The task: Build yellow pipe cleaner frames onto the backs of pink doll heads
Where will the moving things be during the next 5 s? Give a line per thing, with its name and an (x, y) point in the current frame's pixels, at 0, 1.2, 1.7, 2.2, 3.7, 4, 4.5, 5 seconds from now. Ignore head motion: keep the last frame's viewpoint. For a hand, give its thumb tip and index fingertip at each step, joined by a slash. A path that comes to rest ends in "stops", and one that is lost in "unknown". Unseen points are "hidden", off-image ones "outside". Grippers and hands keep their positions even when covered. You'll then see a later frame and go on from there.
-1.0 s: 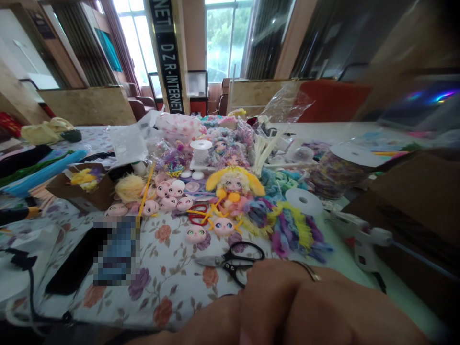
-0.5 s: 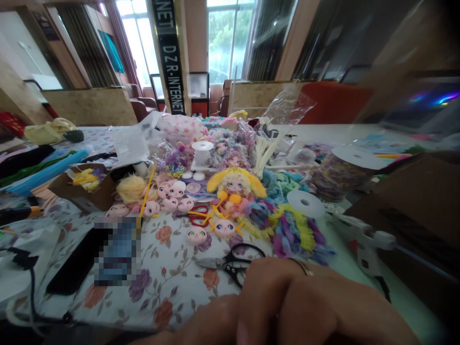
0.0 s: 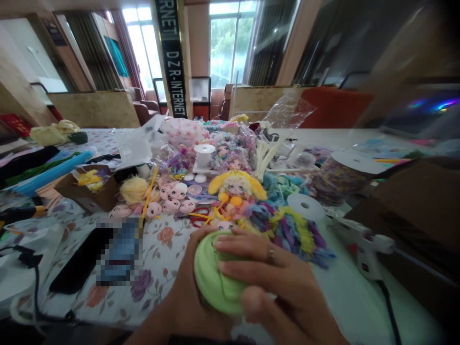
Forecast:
glass jar with green lid: (219, 273) hidden hidden (61, 204) stops
white hot glue gun: (367, 244) (367, 244) (367, 244) (367, 244) (324, 252) (266, 239) (251, 243) (247, 249)
pink doll face with green eyes: (198, 236) (198, 236) (198, 236) (198, 236) (204, 219) (208, 217) stops
right hand: (235, 288)/(219, 262) (255, 261)/(255, 243) (257, 257)/(256, 242) (260, 258)/(257, 246) (298, 259)/(293, 270) (250, 249)/(247, 265) (235, 256)/(232, 274) (232, 263)/(228, 270)

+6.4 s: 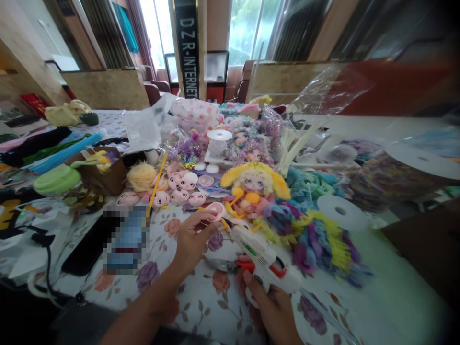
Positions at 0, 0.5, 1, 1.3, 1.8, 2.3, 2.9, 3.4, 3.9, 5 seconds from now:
left hand: (218, 222)/(216, 221) (217, 221)/(219, 221) (214, 224)/(219, 220) (212, 225)/(219, 221) (209, 225)/(217, 223) (210, 225)/(217, 223) (209, 225)/(217, 223) (209, 225)/(216, 223) (211, 223)/(216, 225) (214, 226)/(220, 225)
right hand: (243, 268)/(241, 280) (242, 269)/(244, 292) (239, 273)/(242, 301) (240, 272)/(240, 301) (239, 272)/(239, 298) (238, 271)/(239, 297) (240, 271)/(240, 300) (240, 271)/(239, 297) (239, 272)/(241, 302) (240, 272)/(240, 302)

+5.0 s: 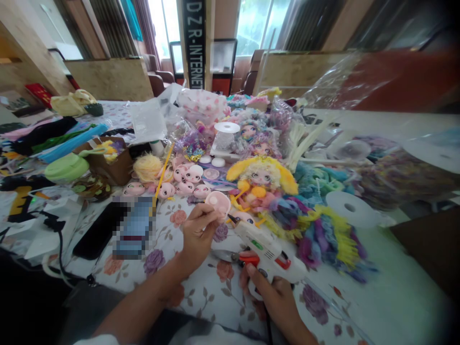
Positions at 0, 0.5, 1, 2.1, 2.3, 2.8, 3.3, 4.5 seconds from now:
white hot glue gun: (267, 252) (274, 248) (308, 245) (306, 243) (279, 234) (295, 237) (272, 251) (264, 251)
pink doll face with green eyes: (218, 204) (216, 203) (233, 224) (239, 239) (242, 238) (243, 243) (222, 206) (221, 204)
left hand: (221, 218)/(227, 217) (218, 208)/(217, 206) (228, 218)/(229, 218) (239, 239)/(241, 235) (244, 246)/(249, 238) (241, 240)/(242, 237) (221, 211)/(219, 209) (223, 216)/(219, 212)
right hand: (245, 262)/(244, 291) (251, 257)/(246, 279) (265, 246)/(265, 251) (262, 239)/(265, 247) (251, 241)/(256, 249) (255, 239)/(258, 254) (252, 255)/(245, 265) (245, 259)/(245, 280)

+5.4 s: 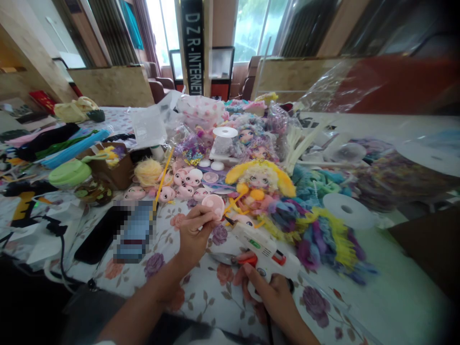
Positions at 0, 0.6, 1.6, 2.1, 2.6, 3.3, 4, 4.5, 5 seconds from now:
white hot glue gun: (262, 251) (262, 251) (261, 250) (261, 251) (262, 250) (263, 251) (263, 252) (354, 256) (422, 259)
left hand: (220, 219)/(221, 220) (217, 220)/(223, 221) (215, 221)/(223, 223) (215, 223)/(224, 225) (212, 224)/(223, 226) (217, 225)/(224, 227) (217, 216)/(216, 216) (214, 212)/(211, 209) (206, 207)/(203, 204)
right hand: (242, 261)/(246, 298) (242, 262)/(244, 294) (242, 259)/(243, 291) (243, 261)/(243, 288) (243, 261)/(244, 291) (243, 263)/(246, 292) (245, 261)/(245, 286) unknown

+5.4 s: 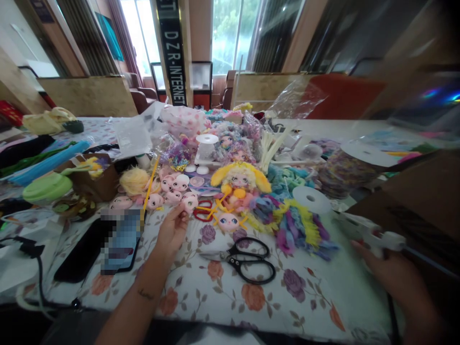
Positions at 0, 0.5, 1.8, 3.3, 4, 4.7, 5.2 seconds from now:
pink doll face with green eyes: (189, 201) (168, 197) (191, 197) (206, 199) (213, 203) (208, 211) (201, 201)
short yellow pipe cleaner piece: (203, 209) (203, 209) (212, 228) (224, 228) (251, 214) (238, 226) (251, 222)
left hand: (184, 205)/(180, 206) (167, 197)/(162, 201) (205, 214)/(202, 207) (217, 215)/(219, 221) (215, 213)/(204, 207) (211, 211)/(211, 206) (194, 200)/(193, 203)

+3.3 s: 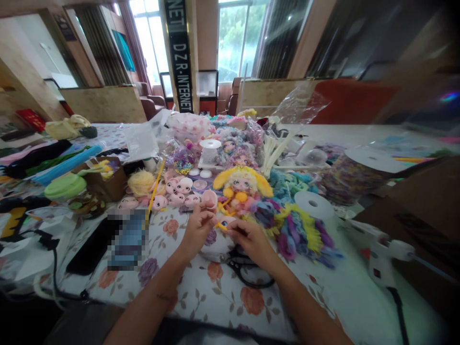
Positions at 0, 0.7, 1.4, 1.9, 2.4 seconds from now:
pink doll face with green eyes: (208, 201) (215, 205) (210, 213) (203, 203) (217, 209)
short yellow pipe cleaner piece: (222, 227) (249, 215) (237, 227) (250, 223) (229, 217)
left hand: (218, 216)/(220, 223) (216, 215)/(206, 209) (212, 212)/(213, 208) (197, 202)/(195, 205) (215, 210)/(215, 210)
right hand: (228, 230)/(229, 236) (238, 216)/(239, 217) (227, 228)/(233, 236) (250, 208)/(243, 215) (228, 217)/(229, 221)

